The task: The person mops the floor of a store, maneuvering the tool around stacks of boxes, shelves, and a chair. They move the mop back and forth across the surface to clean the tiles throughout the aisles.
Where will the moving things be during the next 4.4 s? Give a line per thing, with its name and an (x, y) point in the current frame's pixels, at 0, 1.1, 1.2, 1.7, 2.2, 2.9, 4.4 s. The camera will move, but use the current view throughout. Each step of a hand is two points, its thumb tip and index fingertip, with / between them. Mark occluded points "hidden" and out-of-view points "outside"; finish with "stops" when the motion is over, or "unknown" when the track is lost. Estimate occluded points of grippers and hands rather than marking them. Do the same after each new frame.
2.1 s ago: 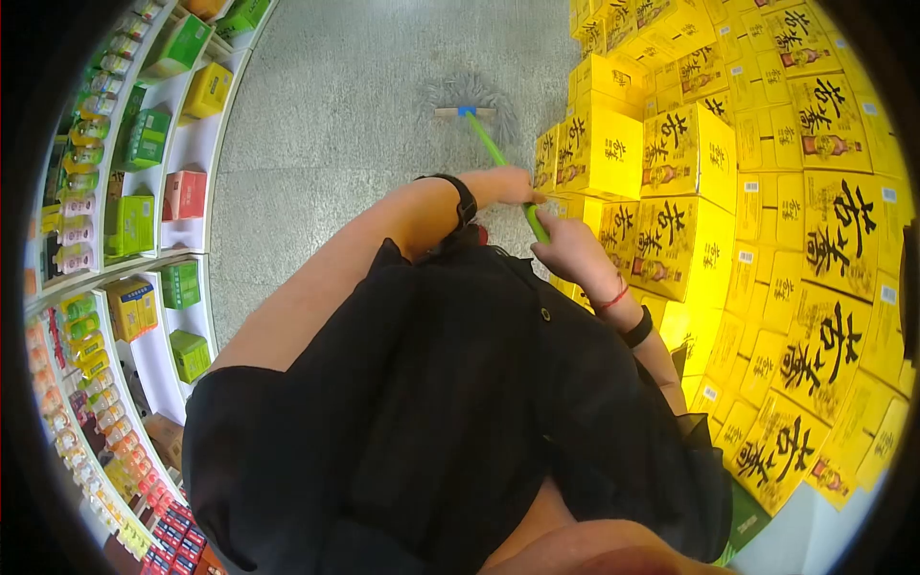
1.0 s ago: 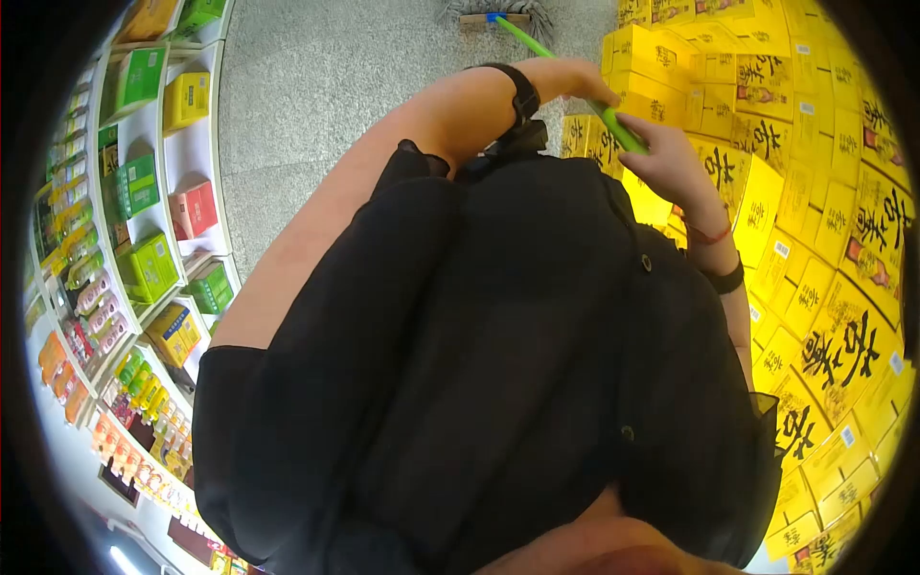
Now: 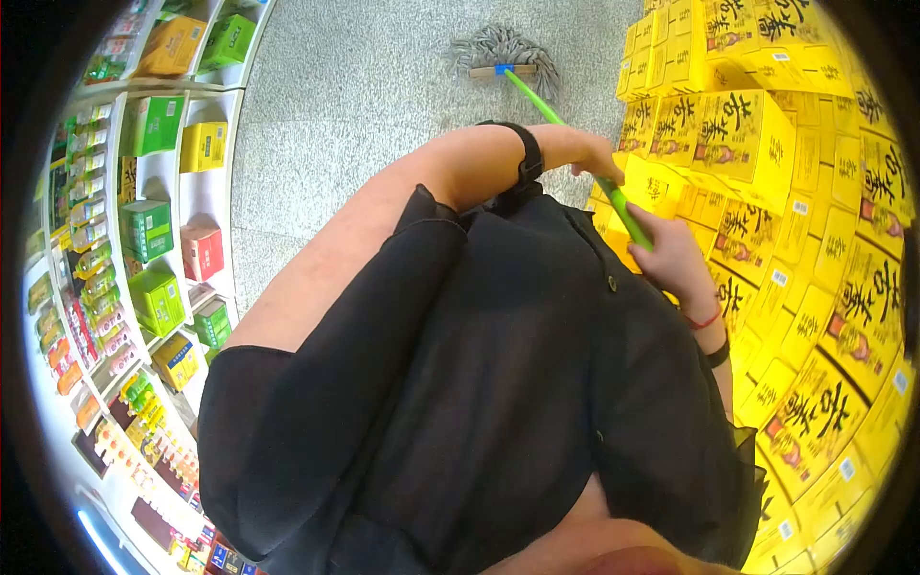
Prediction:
gray string mop with green handle: (533, 96) outside outside outside hidden hidden hidden
left hand: (623, 183)/(591, 174) outside outside outside outside unknown
right hand: (636, 246)/(632, 208) outside outside outside unknown

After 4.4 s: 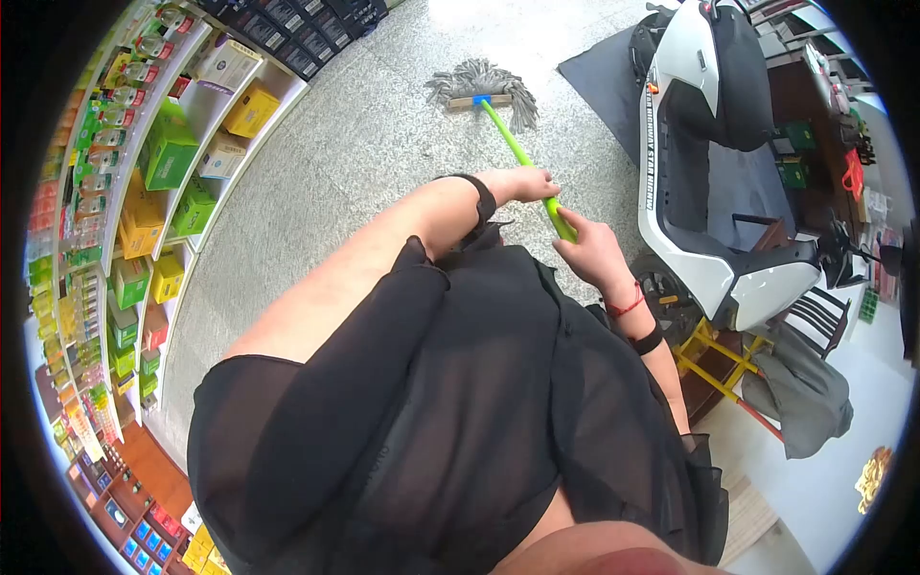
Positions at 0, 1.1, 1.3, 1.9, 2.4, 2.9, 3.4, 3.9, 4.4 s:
gray string mop with green handle: (506, 134) (537, 12) outside outside outside (349, 11) (283, 37) (220, 46) (204, 106)
left hand: (558, 193)/(547, 187) (619, 63)/(608, 70) (628, 46)/(618, 53) outside outside outside (321, 1)/(322, 26) (239, 38)/(248, 36) (244, 65)/(245, 88)
right hand: (561, 241)/(564, 212) (657, 74)/(646, 56) (674, 48)/(668, 34) outside outside outside outside (253, 13)/(251, 20) (241, 100)/(258, 96)

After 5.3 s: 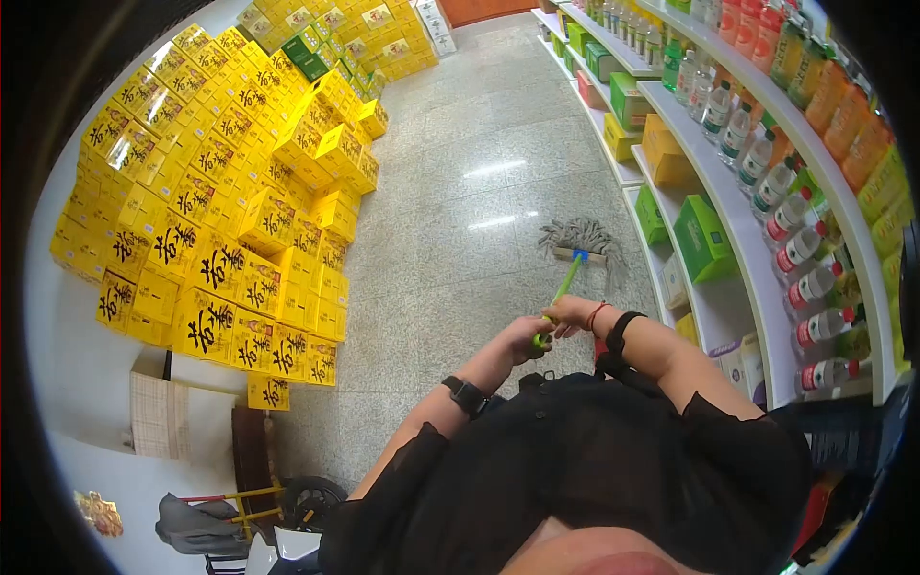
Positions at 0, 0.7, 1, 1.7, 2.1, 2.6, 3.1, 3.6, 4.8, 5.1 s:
gray string mop with green handle: (569, 277) (586, 164) (573, 140) (513, 95) (508, 82) (516, 56) (515, 45) (498, 33) (492, 15) (493, 11)
left hand: (552, 325)/(554, 328) (568, 205)/(568, 206) (554, 182)/(554, 185) (503, 113)/(506, 117) (502, 96)/(503, 100) (509, 68)/(510, 71) (516, 52)/(516, 55) (503, 37)/(504, 38) (487, 21)/(488, 22) (489, 15)/(490, 16)
right hand: (542, 310)/(550, 326) (570, 222)/(569, 219) (548, 179)/(556, 192) (502, 118)/(508, 130) (500, 104)/(504, 114) (505, 72)/(508, 82) (508, 58)/(513, 66) (497, 43)/(500, 47) (485, 28)/(489, 32) (487, 23)/(490, 26)

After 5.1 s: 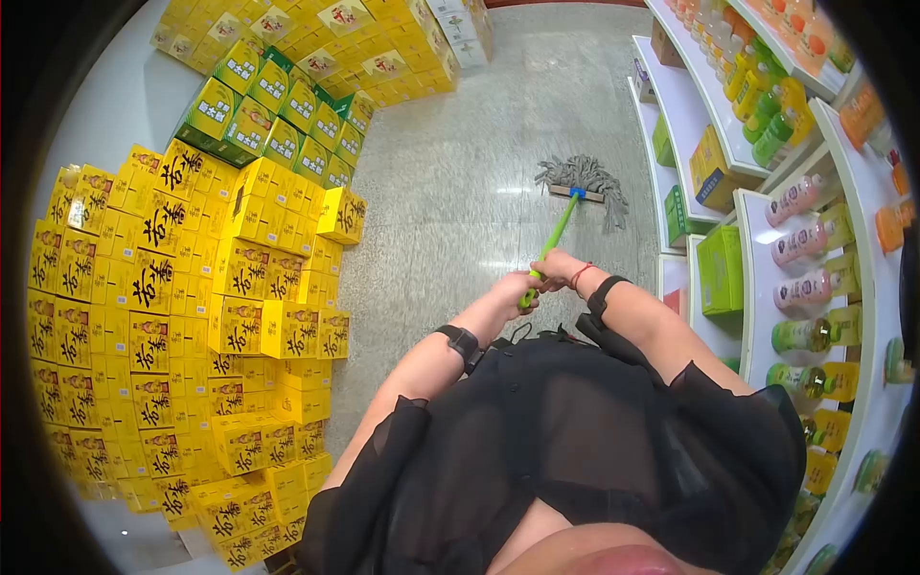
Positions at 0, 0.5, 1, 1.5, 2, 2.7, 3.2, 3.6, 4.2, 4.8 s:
gray string mop with green handle: (563, 218) (559, 148) (545, 79) (564, 44) (577, 15) outside outside outside outside outside
left hand: (541, 283)/(543, 283) (555, 201)/(557, 203) (551, 115)/(551, 118) (569, 68)/(567, 69) (578, 32)/(578, 35) (554, 1)/(554, 2) outside outside outside outside
right hand: (531, 266)/(538, 280) (545, 189)/(550, 200) (542, 119)/(545, 127) (555, 74)/(560, 83) (567, 40)/(571, 46) (546, 5)/(549, 11) outside outside outside outside

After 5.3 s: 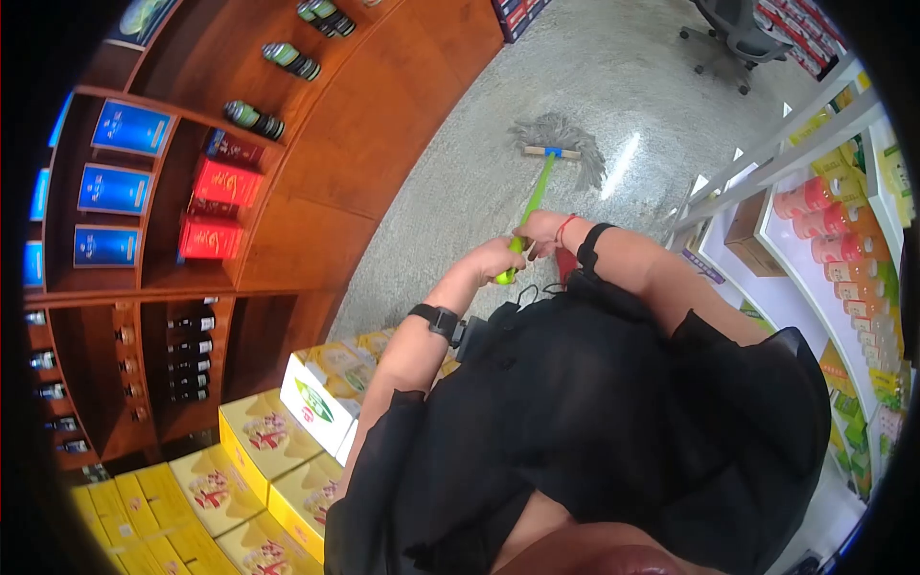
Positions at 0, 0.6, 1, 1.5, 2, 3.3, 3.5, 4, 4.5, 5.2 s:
gray string mop with green handle: (545, 177) (538, 83) (547, 55) (534, 23) (562, 13) (693, 8) (709, 6) (736, 11) (778, 38) (829, 86)
left hand: (524, 267)/(525, 254) (468, 141)/(477, 132) (474, 98)/(485, 93) (455, 36)/(463, 38) (494, 21)/(508, 24) outside outside (716, 3)/(714, 3) (760, 28)/(758, 26) (820, 82)/(816, 83)
right hand: (515, 231)/(523, 244) (476, 127)/(486, 140) (488, 89)/(501, 102) (481, 41)/(490, 52) (518, 20)/(529, 28) (674, 4)/(676, 14) (695, 6)/(695, 15) (728, 13)/(725, 19) (770, 39)/(765, 42) (823, 85)/(819, 88)

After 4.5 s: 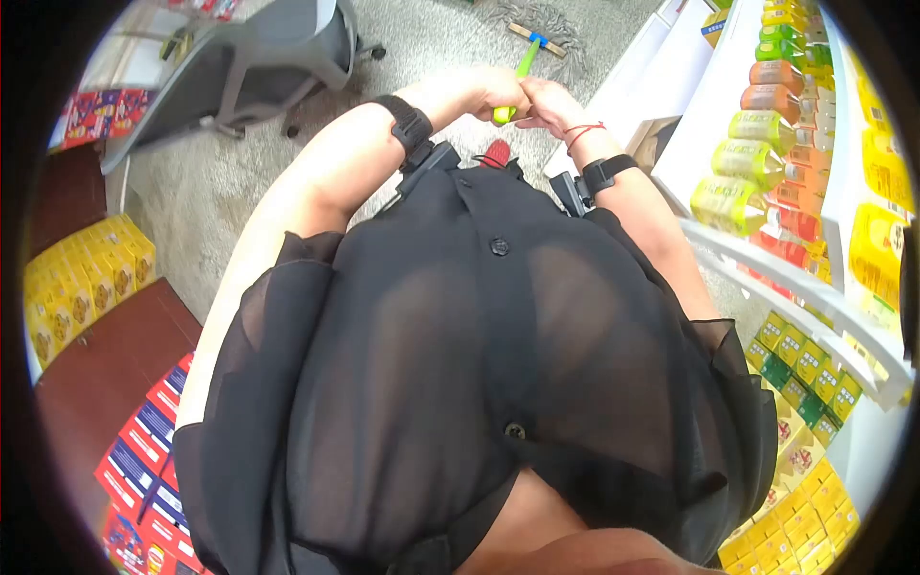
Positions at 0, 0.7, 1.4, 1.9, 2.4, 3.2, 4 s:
gray string mop with green handle: (528, 57) outside outside outside hidden hidden hidden
left hand: (522, 116)/(511, 116) (615, 5)/(605, 8) outside outside outside unknown
right hand: (521, 80)/(510, 89) outside outside outside outside unknown

